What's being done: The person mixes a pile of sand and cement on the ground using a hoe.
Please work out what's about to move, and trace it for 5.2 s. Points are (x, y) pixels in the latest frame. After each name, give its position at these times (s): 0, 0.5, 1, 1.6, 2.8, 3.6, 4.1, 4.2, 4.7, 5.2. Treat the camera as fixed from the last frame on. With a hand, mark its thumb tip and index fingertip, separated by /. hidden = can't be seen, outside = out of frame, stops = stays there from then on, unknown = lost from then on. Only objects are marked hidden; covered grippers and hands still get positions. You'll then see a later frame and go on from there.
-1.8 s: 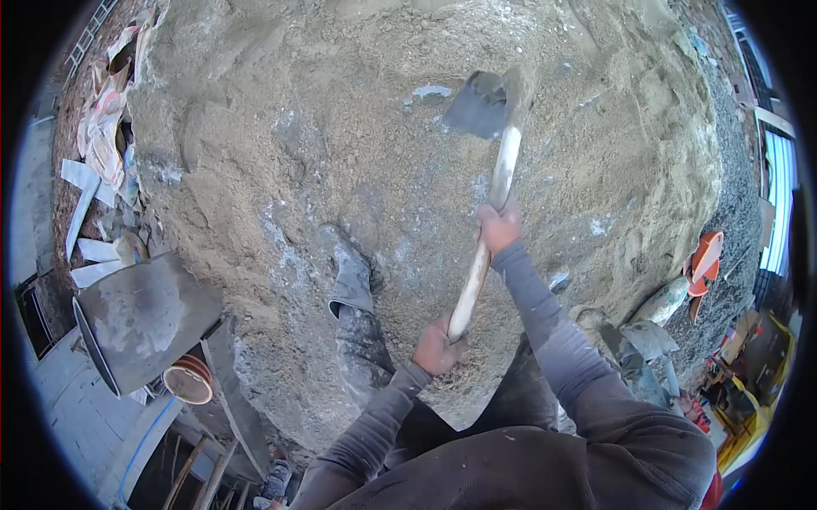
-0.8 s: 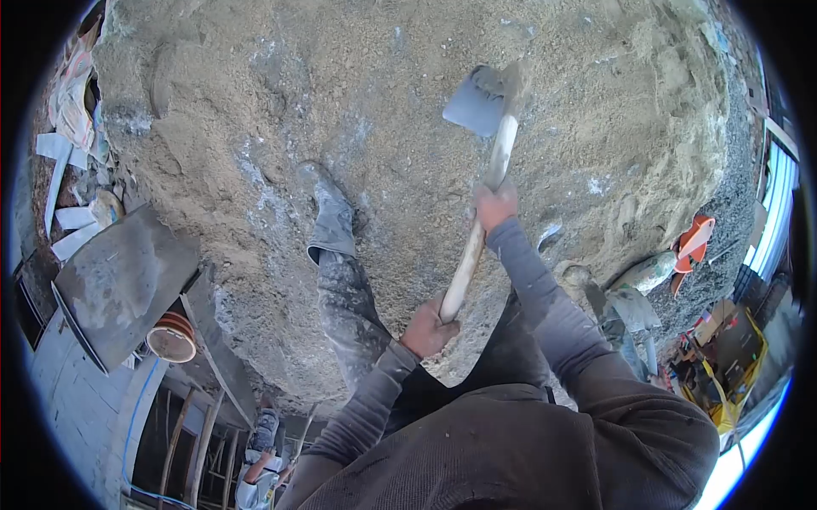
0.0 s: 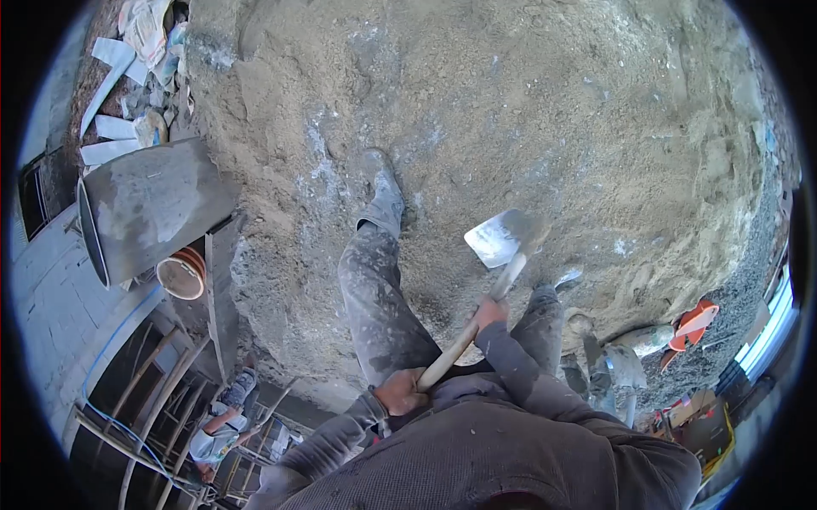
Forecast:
wooden-handled hoe: (500, 287) outside outside hidden hidden hidden (364, 60) (365, 57) (377, 79) (381, 121)
left hand: (428, 398)/(431, 381) (195, 292)/(186, 262) (465, 398)/(467, 397) (623, 269)/(614, 251) (677, 280)/(673, 270) (666, 291)/(666, 278) (670, 272)/(668, 264) (669, 291)/(667, 282) (633, 324)/(632, 313) (644, 322)/(643, 318)
right hand: (481, 296)/(483, 297) outside/(594, 8) outside unknown

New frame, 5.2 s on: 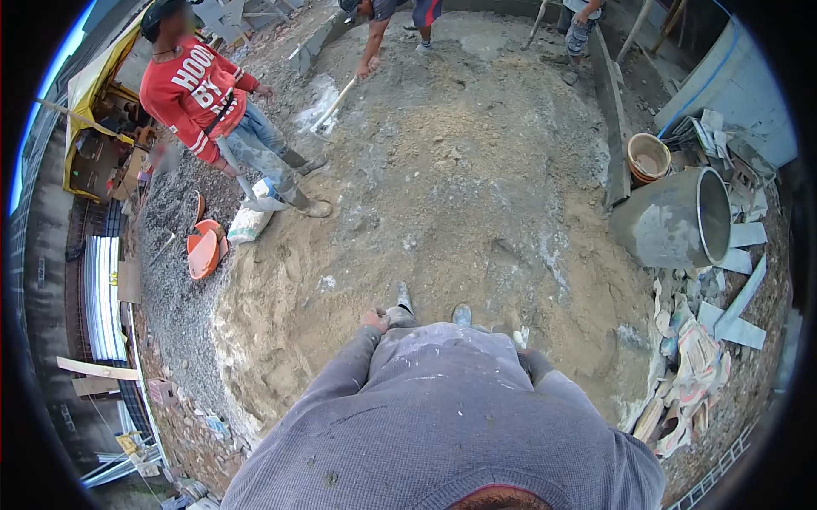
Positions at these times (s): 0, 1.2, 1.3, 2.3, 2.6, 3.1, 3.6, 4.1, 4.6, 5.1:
wooden-handled hoe: (522, 340) (438, 284) (433, 284) (422, 284) (422, 254) (422, 211) (414, 197) hidden hidden hidden
left hand: (388, 317)/(382, 314) (308, 284)/(311, 284) (304, 278)/(307, 278) (307, 287)/(311, 289) (299, 289)/(303, 291) (306, 209)/(309, 212) (298, 159)/(297, 163) (295, 64)/(297, 65) (310, 106)/(311, 113) (358, 33)/(359, 35)
right hand: (510, 360)/(518, 357) (438, 302)/(448, 303) (435, 301)/(445, 302) (413, 307)/(423, 308) (422, 289)/(432, 290) (410, 227)/(421, 231) (394, 208)/(411, 213) unknown

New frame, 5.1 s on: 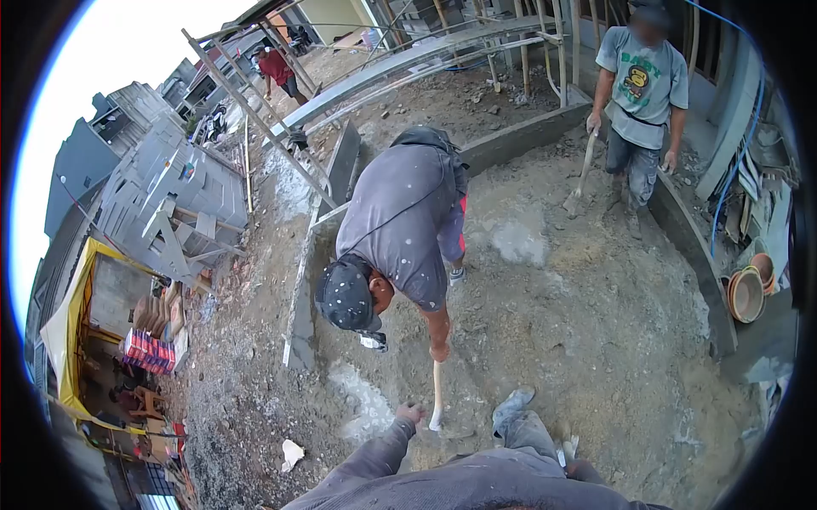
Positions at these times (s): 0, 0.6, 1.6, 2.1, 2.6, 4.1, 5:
wooden-handled hoe: hidden (593, 392) (573, 321) (527, 254) (558, 300) (529, 272) (577, 299)
left hand: (420, 404)/(421, 403) (447, 380)/(445, 380) (594, 190)/(593, 198) (513, 183)/(518, 184) (543, 267)/(548, 272) (520, 242)/(521, 242) (570, 277)/(574, 280)

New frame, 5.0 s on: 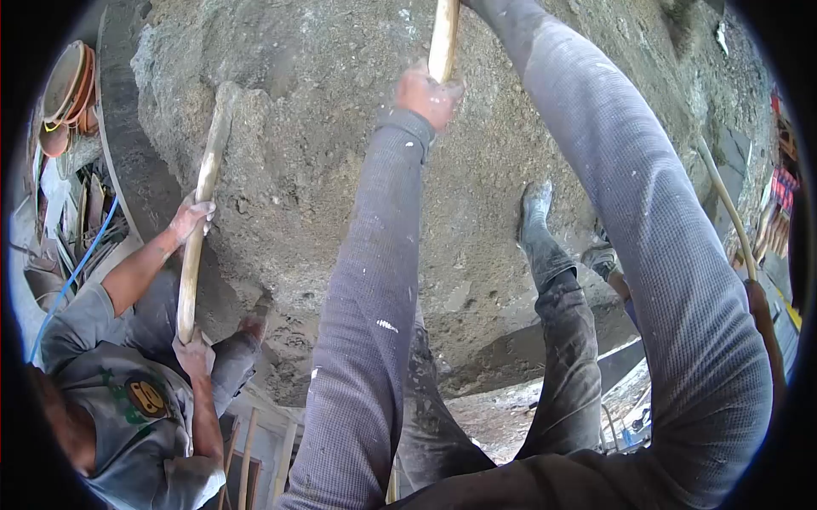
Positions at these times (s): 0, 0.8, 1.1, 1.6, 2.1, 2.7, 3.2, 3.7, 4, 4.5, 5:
wooden-handled hoe: (446, 25) (535, 140) outside (512, 290) hidden (485, 25) (562, 153) hidden outside (581, 161) (560, 153)
left hand: (462, 85)/(444, 78) (540, 319)/(528, 308) (556, 36)/(540, 31) (538, 413)/(530, 413) (621, 201)/(598, 156) (569, 147)/(561, 152) (588, 305)/(580, 288) outside (624, 91)/(615, 94) (606, 339)/(594, 328) unknown
right hand: outside (526, 181)/(543, 176) outside (500, 313)/(513, 306) unknown

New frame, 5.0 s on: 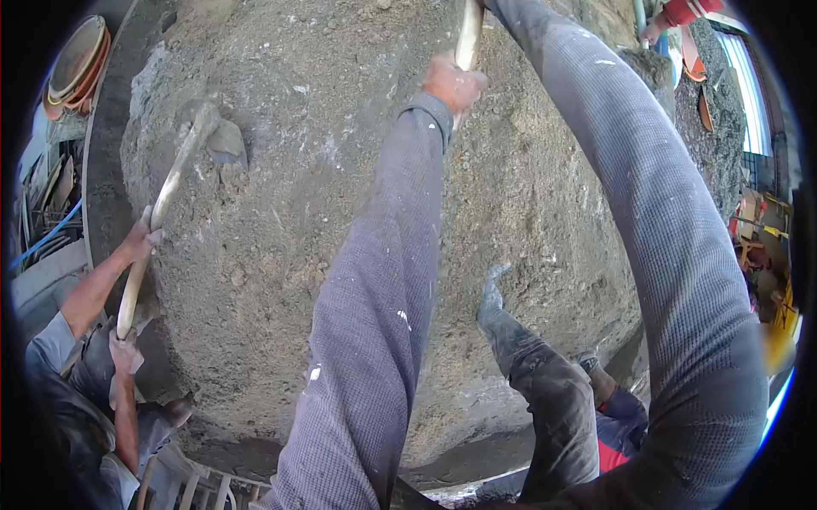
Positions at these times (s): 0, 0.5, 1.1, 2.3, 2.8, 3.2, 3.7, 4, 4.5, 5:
wooden-handled hoe: (462, 356) (442, 350) (410, 59) (300, 390) (311, 387) (320, 384) (453, 396) (599, 141) (506, 262) (459, 396)

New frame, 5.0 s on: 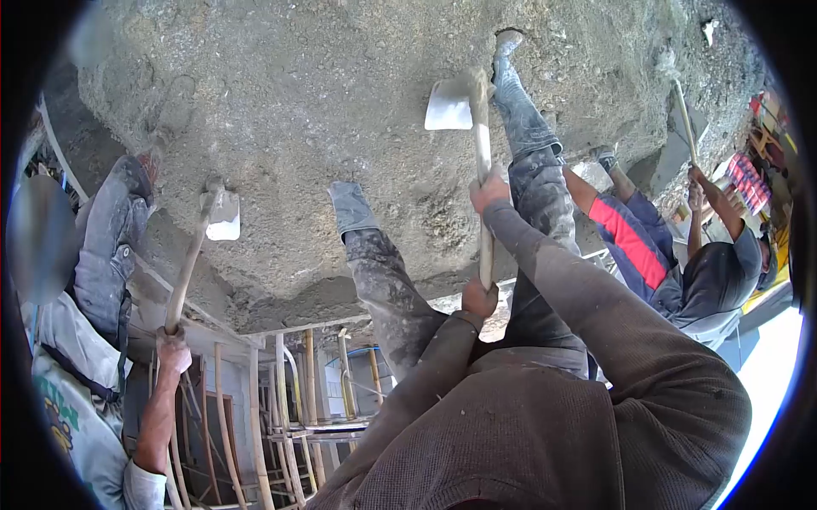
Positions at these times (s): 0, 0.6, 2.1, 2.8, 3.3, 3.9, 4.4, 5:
wooden-handled hoe: (483, 159) hidden hidden (409, 204) hidden hidden (396, 195) hidden
left hand: (493, 283)/(487, 270) (726, 209)/(713, 190) outside (444, 342)/(434, 337) unknown
right hand: (475, 181)/(491, 173) outside unknown

